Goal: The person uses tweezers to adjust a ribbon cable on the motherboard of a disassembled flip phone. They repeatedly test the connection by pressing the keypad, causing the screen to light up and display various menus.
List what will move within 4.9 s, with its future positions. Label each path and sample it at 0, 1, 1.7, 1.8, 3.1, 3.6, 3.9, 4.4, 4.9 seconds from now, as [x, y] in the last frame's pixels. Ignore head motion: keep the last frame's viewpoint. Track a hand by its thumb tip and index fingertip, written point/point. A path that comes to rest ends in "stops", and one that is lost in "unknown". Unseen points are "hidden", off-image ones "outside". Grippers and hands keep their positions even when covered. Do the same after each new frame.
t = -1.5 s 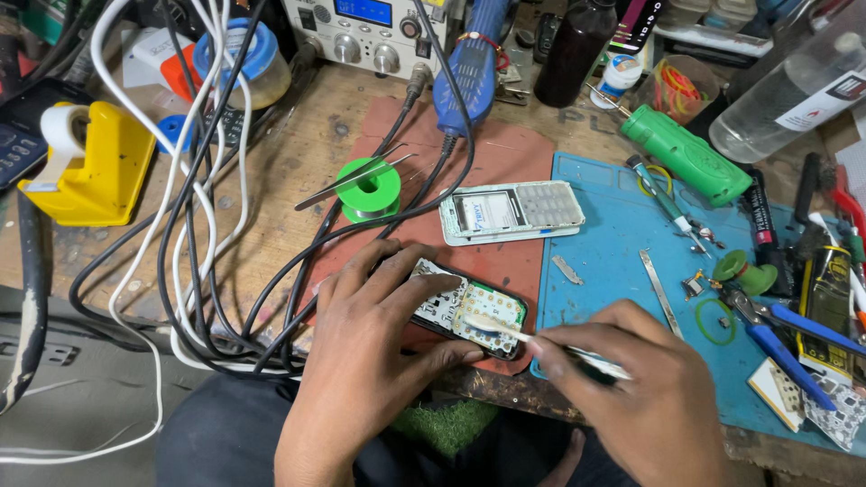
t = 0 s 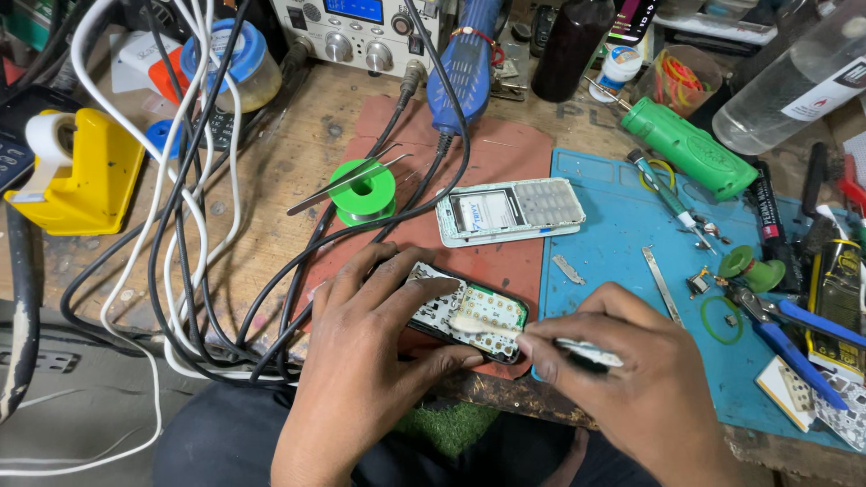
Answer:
black keypad phone body: [453, 311] [454, 305] [455, 307] [456, 306] [455, 304] [458, 303] [440, 297] [415, 306] [432, 312]
white toothbrush: [536, 342] [705, 284] stops
pale mint phone front cover: [514, 208] [519, 207] [574, 156] stops
white and blue phone battery: [487, 212] [487, 212] [503, 210] [501, 212] [534, 212] [570, 175] [568, 177] [575, 175] [580, 145]
white keypad dome sheet: [434, 296] [440, 295] [437, 297] [437, 296] [441, 295] [482, 309] [506, 318] [451, 351] [432, 350]
left hand: [473, 355]/[442, 285] [481, 356]/[451, 286] [477, 356]/[452, 285] [477, 356]/[452, 285] [481, 354]/[458, 286] [530, 364]/[467, 247] [534, 332]/[483, 252] [479, 346]/[452, 266] [468, 326]/[417, 257]
right hand: [532, 354]/[536, 326] [561, 238]/[540, 149] [479, 242]/[551, 168] [462, 256]/[544, 165] [510, 237]/[584, 158] [555, 202]/[618, 136] [563, 197]/[606, 140] [610, 166]/[566, 150] [574, 171]/[545, 161]

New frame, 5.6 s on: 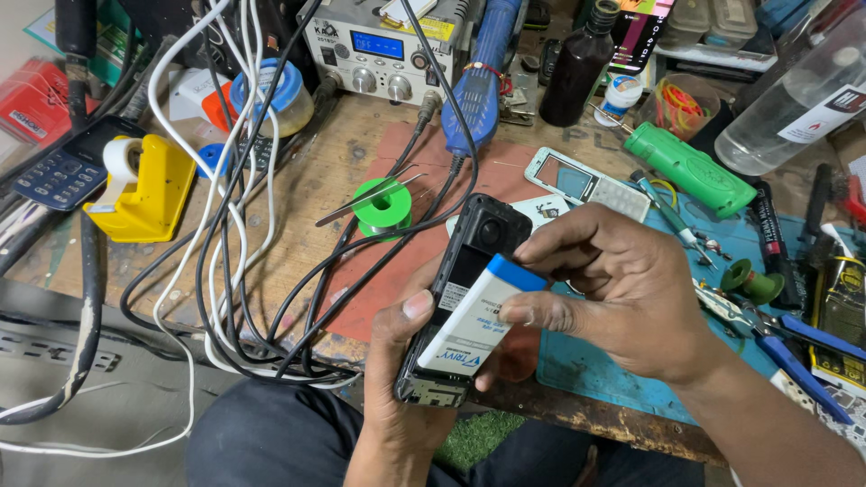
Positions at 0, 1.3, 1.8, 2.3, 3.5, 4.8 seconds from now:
black keypad phone body: [463, 298] [433, 276] [415, 304] [450, 325] [462, 309] [461, 321]
curved metal tweezers: [368, 196] [368, 196] [368, 196] [368, 196] [371, 196] [569, 395]
white keypad dome sheet: hidden hidden [450, 343] [480, 352] [491, 341] [461, 293]
left hand: [409, 296]/[475, 257] [447, 293]/[407, 230] [398, 310]/[313, 223] [439, 328]/[393, 272] [478, 373]/[475, 325] [446, 305]/[430, 295]
right hand: [524, 307]/[530, 257] [447, 420]/[440, 262] [468, 345]/[452, 270] [659, 382]/[675, 330] [415, 193]/[395, 176] [542, 391]/[557, 360]

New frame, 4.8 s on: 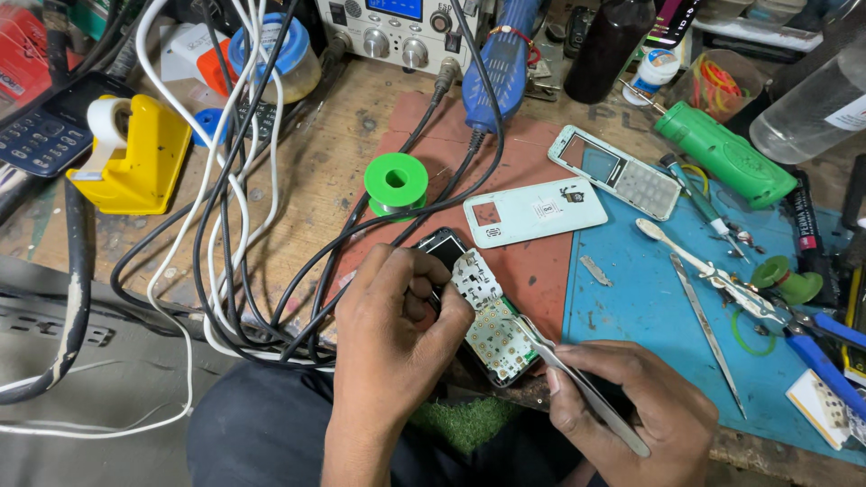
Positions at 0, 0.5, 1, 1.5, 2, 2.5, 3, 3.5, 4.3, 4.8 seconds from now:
curved metal tweezers: [585, 388] [571, 375] [571, 373] [570, 374] [571, 374] [571, 380] [568, 378] [567, 377] [619, 335] [546, 312]
white keypad dome sheet: [475, 279] [475, 279] [475, 280] [479, 282] [478, 283] [501, 319] [492, 309] [492, 309] [492, 309] [493, 333]
left hand: [458, 291]/[442, 280] [451, 292]/[440, 284] [456, 291]/[443, 281] [462, 294]/[443, 289] [463, 296]/[447, 290] [483, 357]/[466, 336] [470, 355]/[477, 291] [454, 308]/[436, 249] [504, 349]/[464, 291] [532, 378]/[417, 240]
right hand: [554, 381]/[570, 351] [560, 377]/[565, 345] [551, 381]/[561, 351] [550, 386]/[550, 371] [550, 388]/[561, 350] [547, 390]/[558, 356] [545, 390]/[552, 368] [542, 388]/[554, 353] [613, 364]/[618, 327] [518, 342]/[535, 328]

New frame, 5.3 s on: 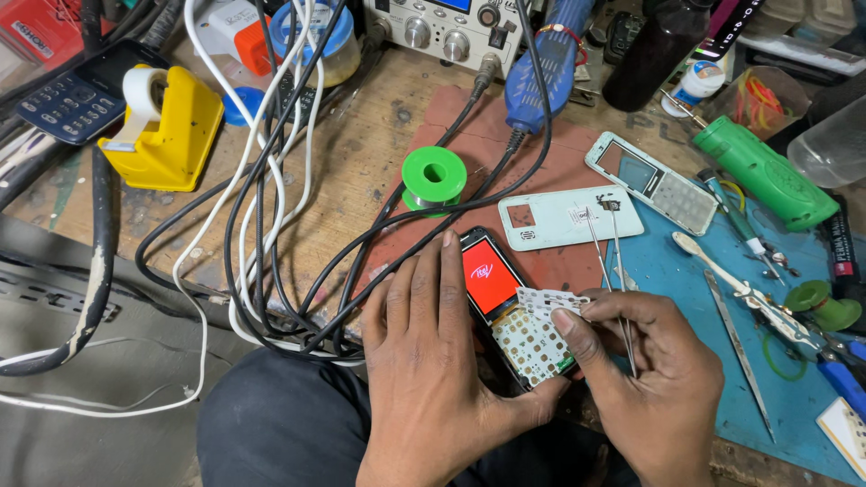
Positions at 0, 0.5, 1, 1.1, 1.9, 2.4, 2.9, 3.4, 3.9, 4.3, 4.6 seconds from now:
curved metal tweezers: [616, 291] [619, 284] [600, 294] [599, 279] [678, 356] [601, 365] [607, 380] [597, 381] [576, 390] [591, 392] [590, 387]
white keypad dome sheet: [552, 304] [544, 303] [538, 330] [532, 312] [537, 341] stops
left hand: [555, 388]/[441, 240] [554, 390]/[446, 242] [553, 389]/[455, 242] [555, 388]/[459, 242] [543, 396]/[514, 347] [543, 398]/[508, 333] [540, 391]/[512, 340] [538, 388]/[510, 342] stops
right hand: [569, 326]/[593, 308] [570, 324]/[594, 304] [576, 338]/[581, 315] [576, 317]/[579, 297] [639, 363]/[644, 338] [588, 365]/[601, 330] [584, 372]/[597, 341] [569, 378]/[580, 349] [555, 379]/[566, 356] [558, 388]/[572, 350] [563, 377]/[578, 347]

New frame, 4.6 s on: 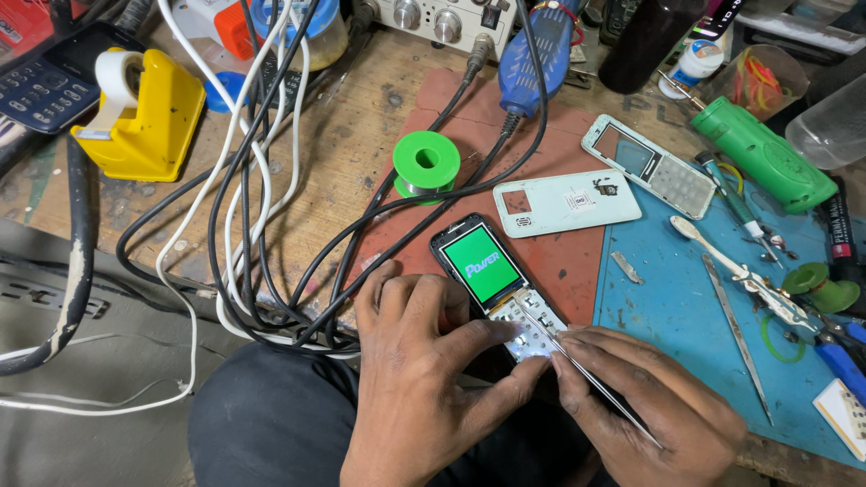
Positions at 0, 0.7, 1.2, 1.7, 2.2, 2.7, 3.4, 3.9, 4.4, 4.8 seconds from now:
curved metal tweezers: [587, 373] [600, 368] [603, 369] [596, 363] [609, 360] [615, 361] [612, 362] [619, 333] [592, 343] [597, 359]
white keypad dome sheet: [530, 326] [530, 329] [531, 326] [530, 328] [536, 331] [538, 335] [532, 337] [533, 343] stops
left hand: [537, 372]/[505, 334] [536, 371]/[505, 333] [531, 373]/[524, 347] [529, 375]/[526, 350] [525, 369]/[522, 348] [524, 371]/[520, 351] [514, 361]/[497, 336] [516, 390]/[514, 323] [516, 326]/[520, 297] [518, 324]/[510, 300]
right hand: [560, 364]/[575, 334] [566, 360]/[583, 330] [567, 355]/[583, 326] [569, 350]/[584, 324] [575, 343]/[594, 318] [576, 343]/[593, 320] [574, 345]/[595, 321] [581, 355]/[596, 324] [550, 374]/[581, 332] [556, 366]/[581, 346]

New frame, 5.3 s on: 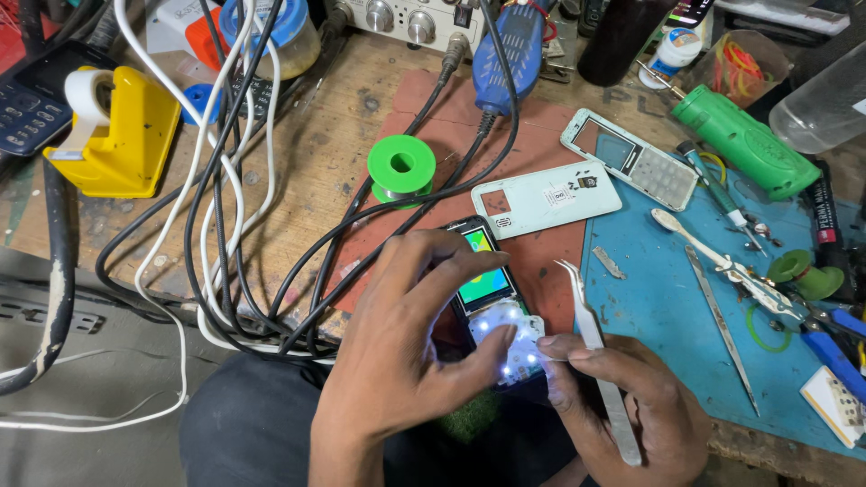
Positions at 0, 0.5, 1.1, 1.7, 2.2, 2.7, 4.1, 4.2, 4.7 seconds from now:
black keypad phone body: [492, 300] [490, 301] [470, 291] [454, 288] [459, 283] stops
curved metal tweezers: [599, 360] [650, 208] [667, 322] [589, 373] [585, 363] [602, 348] [617, 370] [609, 374] [596, 376]
white keypad dome sheet: [517, 344] [578, 190] [556, 206] stops
left hand: [512, 340]/[501, 253] [520, 396]/[466, 221] [531, 366]/[425, 238] [498, 374]/[409, 230] [516, 368]/[417, 231] unknown
right hand: [551, 373]/[590, 348] [597, 221]/[634, 191] [666, 298]/[637, 301] [565, 364]/[577, 332] [565, 358]/[588, 323] [581, 340]/[610, 312] [597, 361]/[630, 330] [581, 364]/[613, 331] [566, 367]/[594, 334]

